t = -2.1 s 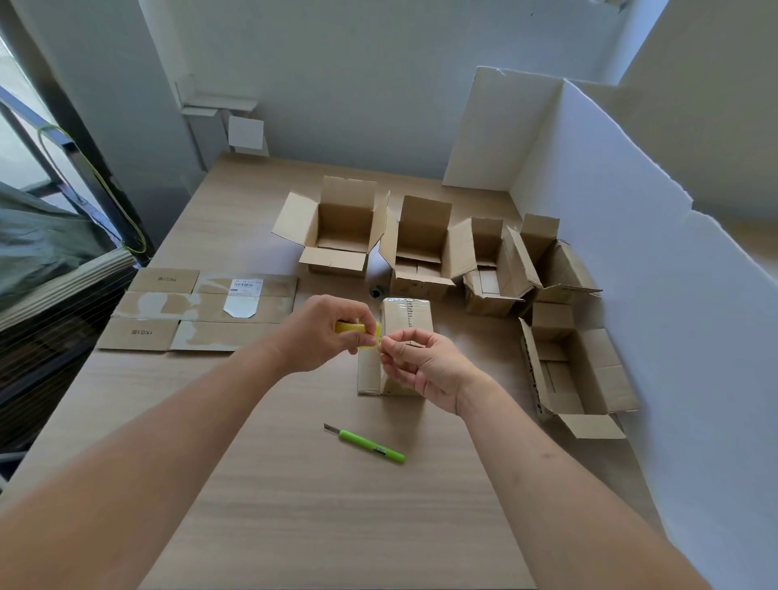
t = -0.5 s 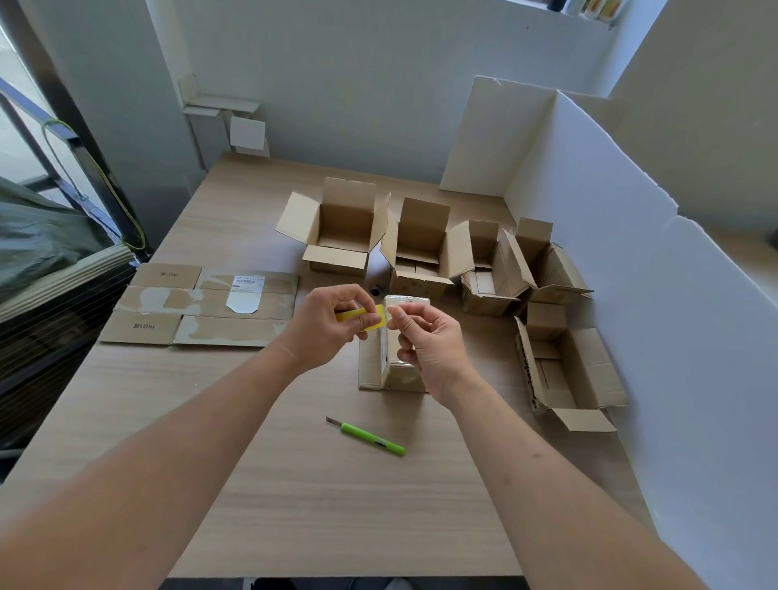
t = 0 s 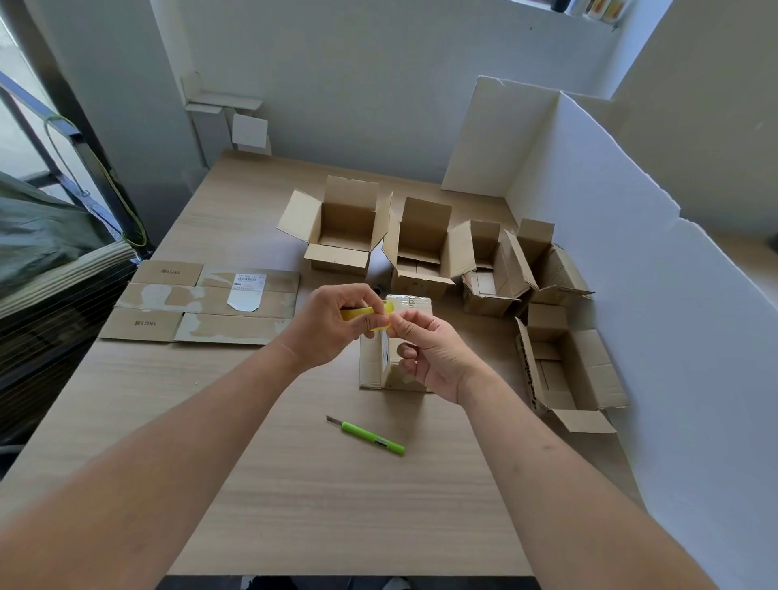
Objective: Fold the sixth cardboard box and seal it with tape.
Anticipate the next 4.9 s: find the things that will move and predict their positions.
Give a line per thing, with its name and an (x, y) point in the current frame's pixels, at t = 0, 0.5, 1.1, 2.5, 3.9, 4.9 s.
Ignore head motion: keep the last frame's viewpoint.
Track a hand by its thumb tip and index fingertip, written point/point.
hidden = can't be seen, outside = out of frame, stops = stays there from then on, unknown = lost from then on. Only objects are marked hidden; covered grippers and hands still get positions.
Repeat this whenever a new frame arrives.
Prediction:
yellow tape roll: (367, 315) (360, 324) (348, 325) (291, 389) stops
small narrow cardboard box: (401, 343) (401, 343) (401, 343) (404, 340) (397, 354) (446, 362)
left hand: (387, 321)/(383, 316) (378, 325)/(370, 322) (362, 327)/(353, 281) (306, 408)/(313, 396) (402, 398)/(382, 395) (403, 376)/(418, 340)
right hand: (391, 320)/(390, 324) (382, 320)/(379, 326) (366, 314)/(366, 320) (392, 363)/(406, 339) (458, 382)/(454, 357) (413, 382)/(426, 345)

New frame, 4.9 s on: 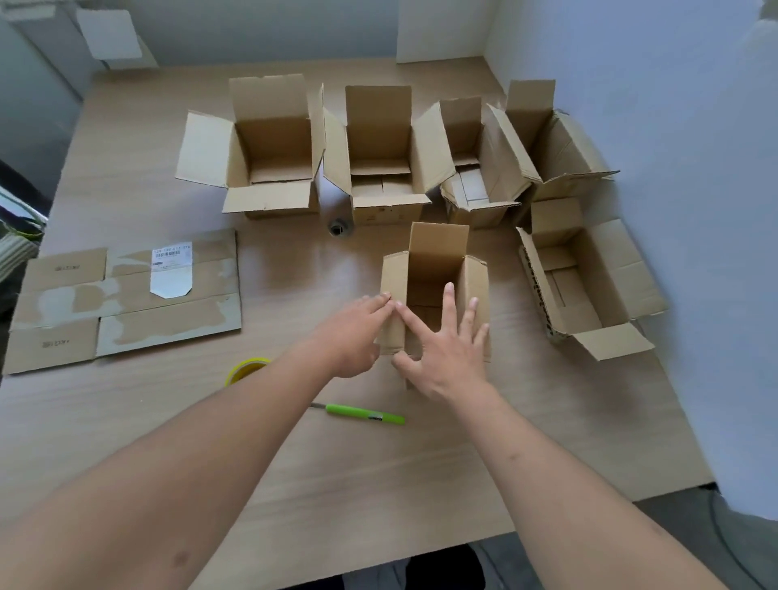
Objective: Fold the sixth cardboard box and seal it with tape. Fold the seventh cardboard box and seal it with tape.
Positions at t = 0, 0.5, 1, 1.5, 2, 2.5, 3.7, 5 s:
small narrow cardboard box: (435, 304) (477, 287) (495, 276) (510, 276) stops
wide cardboard box with white label: (128, 299) (128, 299) (128, 299) (128, 299) (128, 299) (128, 299) (103, 293) (205, 318)
left hand: (381, 343)/(392, 291) (438, 328)/(428, 284) (463, 321)/(447, 287) (413, 321)/(392, 291) (128, 382)/(116, 351) (39, 393)/(45, 371) outside outside/(63, 270)
right hand: (395, 350)/(402, 299) (464, 331)/(465, 284) (494, 319)/(490, 275) (435, 313)/(423, 280) (148, 369)/(162, 337) (99, 381)/(132, 361) (147, 275)/(223, 276) (336, 342)/(341, 322)

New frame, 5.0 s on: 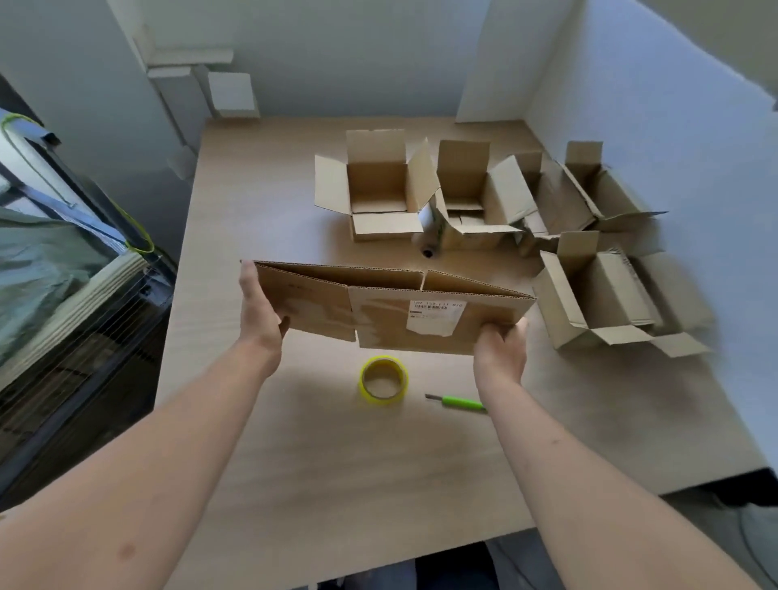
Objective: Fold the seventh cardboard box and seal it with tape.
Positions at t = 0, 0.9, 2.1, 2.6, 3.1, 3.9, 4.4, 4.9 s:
wide cardboard box with white label: (387, 310) (472, 295) (471, 304) (472, 316) (479, 318) (469, 315) (490, 320) (502, 324)
left hand: (252, 260)/(282, 269) (427, 288)/(428, 287) (455, 277)/(415, 273) (430, 300)/(419, 288) (487, 307)/(461, 296) (482, 339)/(481, 292) (499, 337)/(500, 290) (508, 345)/(515, 300)
right hand: (498, 328)/(501, 313) (535, 271)/(529, 271) (539, 293)/(536, 279) (523, 354)/(514, 322) (513, 326)/(529, 292) (535, 306)/(522, 324) (547, 312)/(535, 321) (566, 314)/(551, 324)

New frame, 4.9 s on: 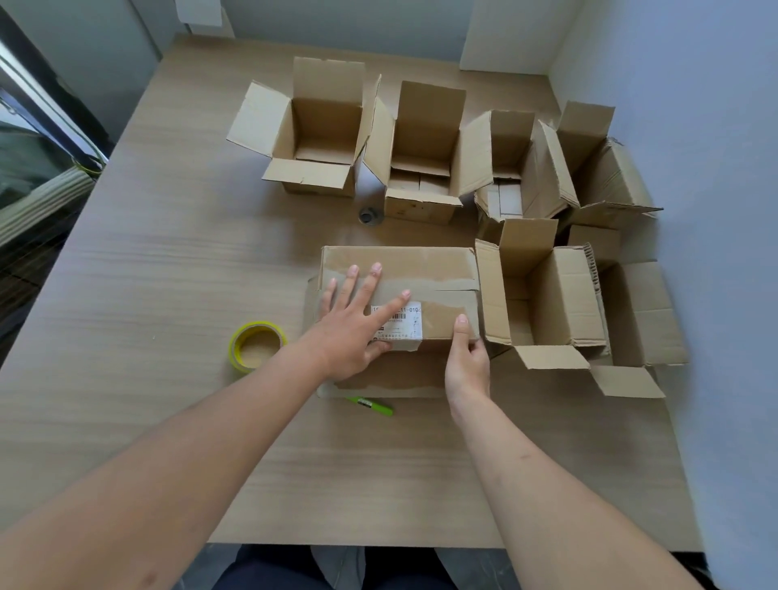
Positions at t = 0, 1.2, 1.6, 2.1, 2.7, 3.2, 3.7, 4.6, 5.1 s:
yellow tape roll: (258, 348) (258, 348) (201, 321) (193, 316) (202, 288) (235, 267) (302, 260) (350, 256) (380, 266)
wide cardboard box with white label: (397, 313) (379, 318) (372, 303) (373, 301) (368, 327) (367, 316) (367, 313) (359, 314) (359, 314)
left hand: (389, 339)/(407, 286) (341, 331)/(354, 304) (262, 345)/(261, 324) (232, 346)/(249, 307) (254, 316)/(270, 270) (270, 301)/(301, 266) (317, 304)/(355, 274) (366, 284)/(363, 277) (393, 282)/(371, 286)
right hand: (465, 315)/(462, 324) (373, 320)/(377, 283) (348, 308)/(355, 278) (346, 309)/(354, 278) (338, 340)/(349, 306) (342, 321)/(351, 289) (347, 290)/(355, 279) (394, 295)/(398, 302) (410, 299)/(426, 297)

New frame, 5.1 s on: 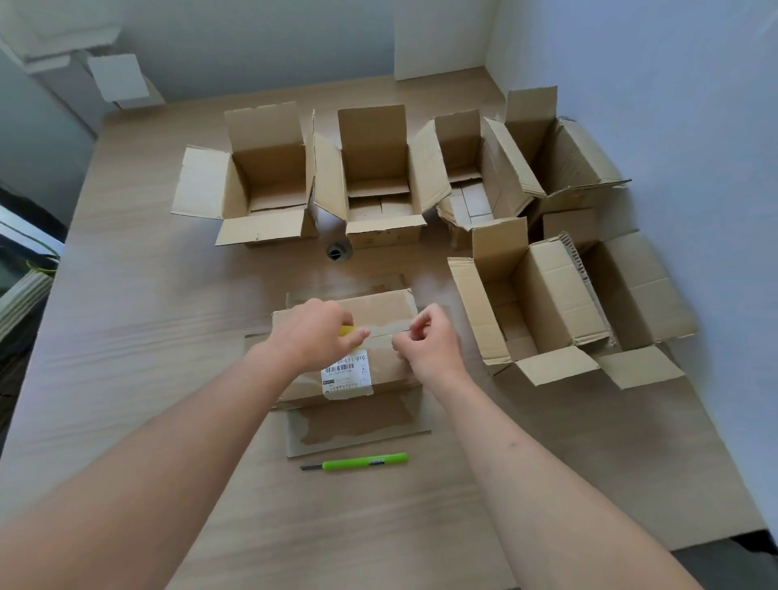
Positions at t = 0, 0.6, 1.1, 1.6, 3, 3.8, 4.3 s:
yellow tape roll: (343, 331) (369, 321) (369, 329) (354, 322) (276, 348) (219, 379) (209, 381)
left hand: (372, 324)/(351, 332) (392, 317)/(372, 318) (396, 324)/(373, 322) (384, 325)/(381, 326) (319, 341)/(317, 343) (258, 349)/(276, 355) (241, 361)/(261, 356)
right hand: (394, 338)/(410, 331) (427, 322)/(423, 327) (436, 326)/(436, 327) (427, 333)/(431, 329) (397, 327)/(396, 324) stops

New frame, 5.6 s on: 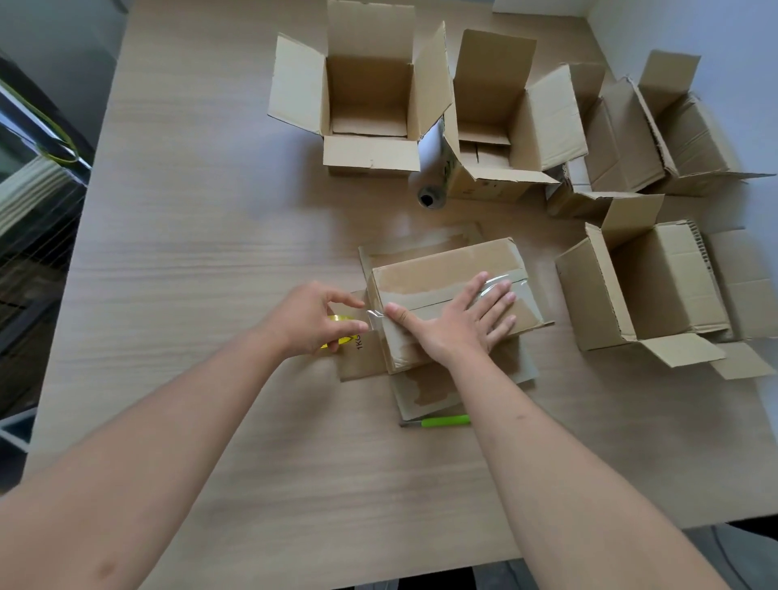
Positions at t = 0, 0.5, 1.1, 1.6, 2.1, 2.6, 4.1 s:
yellow tape roll: (333, 333) (320, 316) (324, 321) (326, 336) (325, 332) (330, 314) (315, 294)
green utility knife: (445, 421) (445, 421) (445, 421) (443, 422) (394, 340) (372, 336) (357, 398)
left hand: (369, 325)/(365, 308) (337, 304)/(335, 308) (341, 309)/(338, 311) (344, 319)/(339, 327) (339, 311)/(334, 319) (350, 302)/(351, 311) (330, 280)/(331, 287)
right hand: (387, 299)/(488, 277) (390, 288)/(490, 274) (438, 350)/(446, 351) (444, 427)/(449, 421) (390, 344)/(401, 349) (370, 336)/(383, 348) (378, 299)/(401, 285)

